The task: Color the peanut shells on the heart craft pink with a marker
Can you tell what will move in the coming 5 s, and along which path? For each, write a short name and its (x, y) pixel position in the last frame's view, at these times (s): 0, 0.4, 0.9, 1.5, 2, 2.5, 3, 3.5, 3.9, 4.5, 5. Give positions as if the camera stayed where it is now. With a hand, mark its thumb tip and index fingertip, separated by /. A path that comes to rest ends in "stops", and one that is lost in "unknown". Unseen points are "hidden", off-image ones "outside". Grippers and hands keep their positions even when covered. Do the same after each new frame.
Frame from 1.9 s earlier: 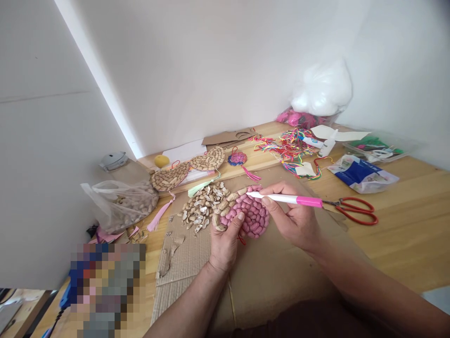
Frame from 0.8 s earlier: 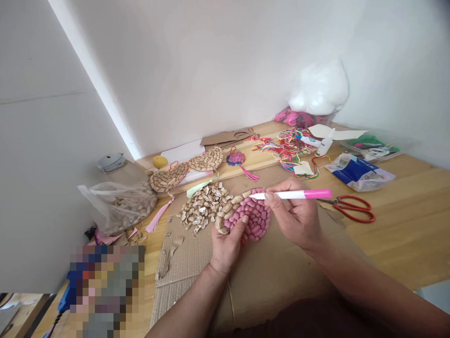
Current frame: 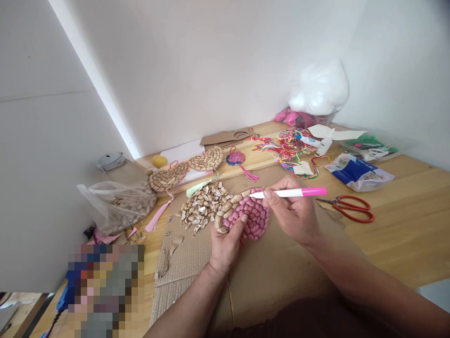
white and pink marker: (288, 192) (286, 194) (283, 215) (284, 212) (284, 215) (285, 217) (279, 217) (277, 217) (280, 212) (278, 210) (279, 208)
right hand: (267, 192)/(269, 196) (265, 193)/(267, 198) (258, 212)/(259, 208) (260, 208)/(261, 206) (260, 208)/(261, 210) (260, 210)/(262, 212) (257, 212)/(259, 213) (257, 213)/(256, 213) (259, 210)/(259, 210) stops

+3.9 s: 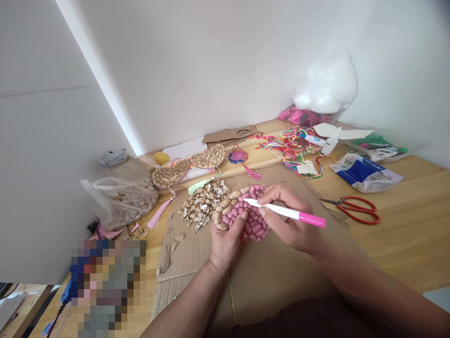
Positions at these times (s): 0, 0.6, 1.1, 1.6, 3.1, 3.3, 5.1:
pink-colored peanut shell heart: (245, 211) (246, 212) (246, 212) (245, 210) (249, 210) (248, 211) (221, 295)
white and pink marker: (284, 211) (282, 209) (283, 207) (286, 211) (303, 193) (292, 187) (278, 193)
left hand: (246, 211)/(238, 201) (246, 212)/(242, 208) (247, 212)/(242, 207) (246, 212)/(239, 203) (243, 210)/(239, 213) (240, 208)/(237, 209) (193, 296)/(192, 281)
right hand: (262, 209)/(262, 209) (261, 206)/(260, 208) (262, 206)/(261, 206) (265, 206)/(263, 210) (282, 184)/(276, 180) (279, 178)/(270, 177) (270, 188)/(260, 189)

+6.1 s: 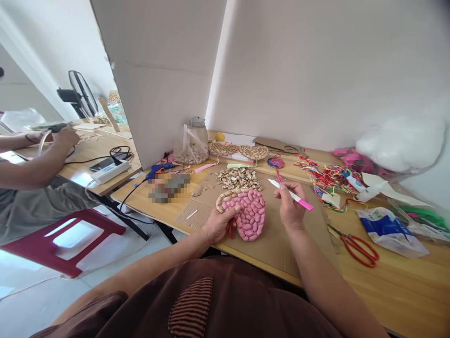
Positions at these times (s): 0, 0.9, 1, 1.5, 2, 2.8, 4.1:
white and pink marker: (290, 194) (254, 218) (253, 217) (255, 215) (257, 214) (259, 211) (257, 217)
left hand: (242, 206)/(238, 203) (242, 209)/(241, 208) (242, 210)/(241, 209) (242, 210)/(240, 220) (242, 209)/(240, 219) (244, 209)/(240, 218) (242, 208)/(239, 216)
right hand: (283, 186)/(282, 188) (243, 212)/(243, 208) (242, 212)/(242, 208) (243, 211)/(244, 207) (246, 209)/(246, 207) (248, 208)/(248, 204) (246, 211)/(246, 208)

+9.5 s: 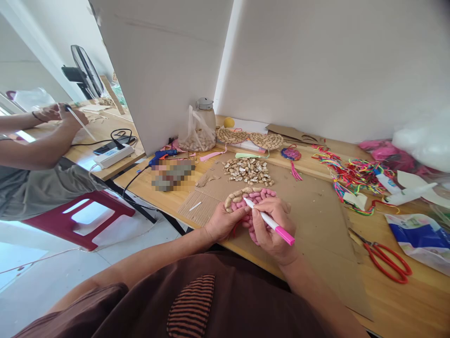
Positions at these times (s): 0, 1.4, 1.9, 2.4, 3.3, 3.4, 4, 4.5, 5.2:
white and pink marker: (269, 220) (260, 224) (264, 227) (265, 227) (265, 227) (266, 227) stops

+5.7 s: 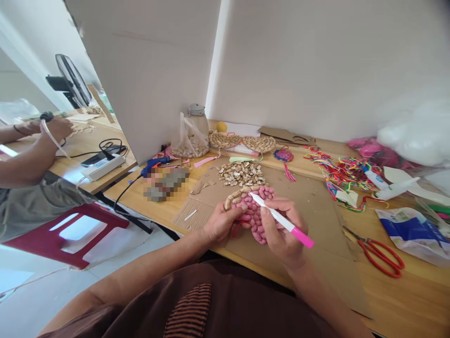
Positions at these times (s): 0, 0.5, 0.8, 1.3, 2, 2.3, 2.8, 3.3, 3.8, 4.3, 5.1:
pink-colored peanut shell heart: (252, 210) (285, 190) (282, 186) (280, 187) (281, 192) (281, 192) (280, 193) (281, 194) stops
white and pink marker: (281, 219) (328, 195) (318, 202) (302, 207) (319, 204) (308, 203) (304, 205) (311, 202) (315, 199) (311, 198) (317, 196)
left hand: (250, 206)/(252, 208) (287, 186)/(282, 190) (281, 187)/(272, 197) (276, 192)/(274, 195) (278, 194)/(275, 198) (281, 194)/(276, 198) (280, 194)/(273, 199) (282, 193)/(274, 199) (282, 194)/(276, 199) (283, 195)/(276, 199) (279, 195)/(274, 199)
right hand: (264, 210)/(267, 206) (305, 186)/(307, 184) (294, 191)/(299, 187) (282, 194)/(286, 192) (293, 192)/(298, 189) (287, 191)/(291, 190) (285, 191)/(288, 192) (290, 190)/(292, 190) (292, 192)/(294, 189) (291, 192)/(293, 190) (297, 191)/(296, 187)

